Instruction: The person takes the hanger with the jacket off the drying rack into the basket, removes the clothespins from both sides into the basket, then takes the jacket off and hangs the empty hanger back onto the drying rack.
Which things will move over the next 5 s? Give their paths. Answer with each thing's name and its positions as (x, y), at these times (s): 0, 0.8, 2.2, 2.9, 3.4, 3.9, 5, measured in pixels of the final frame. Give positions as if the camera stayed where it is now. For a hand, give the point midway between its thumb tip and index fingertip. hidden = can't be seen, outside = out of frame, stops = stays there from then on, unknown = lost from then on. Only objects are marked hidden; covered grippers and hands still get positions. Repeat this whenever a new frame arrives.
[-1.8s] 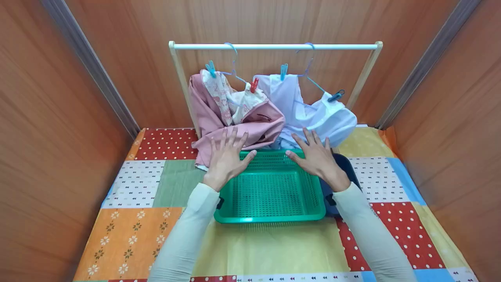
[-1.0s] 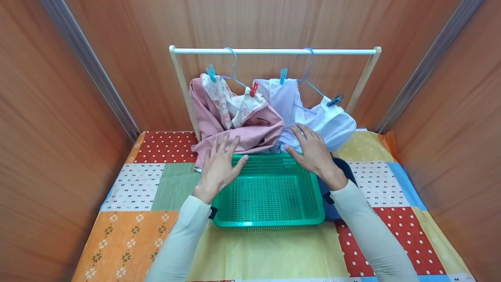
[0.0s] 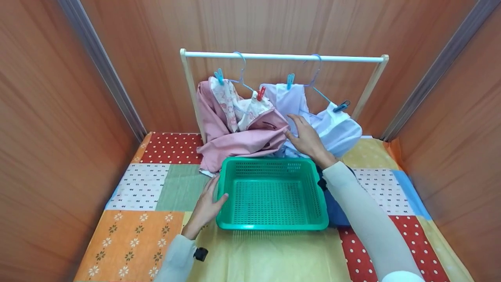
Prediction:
pink jacket with floral lining: (241, 125) (240, 124) (239, 124) (238, 122) (241, 122) (250, 123) (268, 128)
light blue wire hanger: (240, 89) (240, 89) (240, 89) (243, 83) (246, 86) (256, 88) (275, 106)
red clothespin: (261, 94) (261, 94) (260, 94) (264, 87) (268, 89) (280, 90) (303, 107)
light blue clothespin: (219, 76) (219, 76) (219, 75) (221, 68) (221, 71) (230, 74) (246, 92)
left hand: (220, 184) (216, 197) stops
right hand: (282, 123) (273, 111) (268, 114) (272, 107) (278, 108) (290, 110) (316, 124)

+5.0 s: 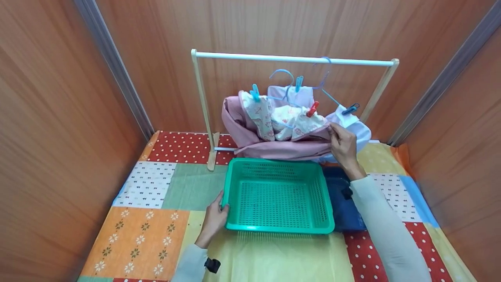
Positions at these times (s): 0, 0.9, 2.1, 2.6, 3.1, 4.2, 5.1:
pink jacket with floral lining: (276, 129) (277, 144) (271, 158) stops
light blue wire hanger: (283, 107) (281, 140) (274, 166) (274, 172) stops
red clothespin: (312, 109) (311, 137) (300, 160) (298, 167) stops
light blue clothespin: (255, 93) (249, 127) (244, 159) (245, 166) stops
left hand: (222, 197) (221, 197) (221, 197) (221, 197) (221, 197) (230, 171) (234, 173)
right hand: (324, 126) (324, 152) (312, 175) (310, 181) stops

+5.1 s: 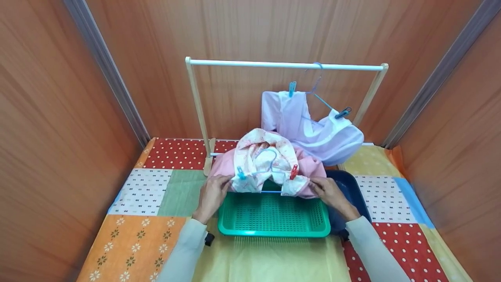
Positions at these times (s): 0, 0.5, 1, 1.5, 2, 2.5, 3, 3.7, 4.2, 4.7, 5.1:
red clothespin: (294, 172) (294, 171) (295, 171) (294, 173) (293, 175) (296, 173) (308, 166) (330, 168) (336, 178) (336, 190) (336, 200)
right hand: (304, 184) (297, 169) (289, 168) (290, 170) (290, 173) (294, 170) (303, 163) (323, 168) (328, 177) (329, 190) (330, 197)

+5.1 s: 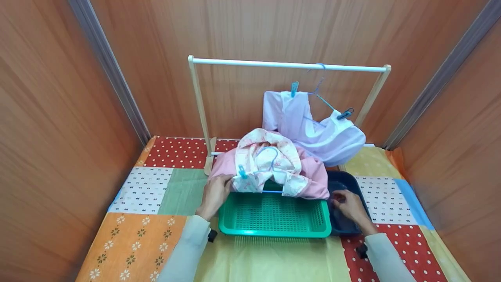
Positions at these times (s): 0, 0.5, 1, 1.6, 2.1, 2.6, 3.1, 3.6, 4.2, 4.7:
red clothespin: (337, 201) (337, 207) (337, 214) stops
right hand: (330, 198) (333, 195) (333, 182) (317, 176) (298, 173) (277, 172) (252, 176) (237, 171) stops

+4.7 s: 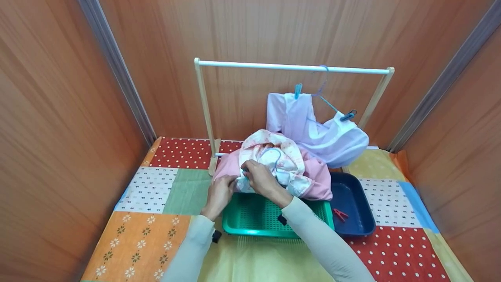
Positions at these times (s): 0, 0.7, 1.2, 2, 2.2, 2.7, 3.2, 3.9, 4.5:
light blue clothespin: (245, 172) (245, 174) (249, 174) (273, 168) (280, 165) (303, 165) (326, 174) (348, 180) (348, 196)
right hand: (239, 172) (239, 171) (242, 173) (268, 166) (274, 163) (299, 164) (320, 170) (342, 178) (340, 193)

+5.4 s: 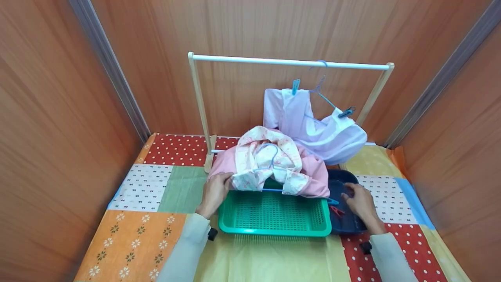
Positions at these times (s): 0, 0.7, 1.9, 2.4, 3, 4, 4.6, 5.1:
right hand: (341, 189) (320, 175) (277, 169) (279, 172) (283, 175) (303, 178) (311, 179) (318, 182)

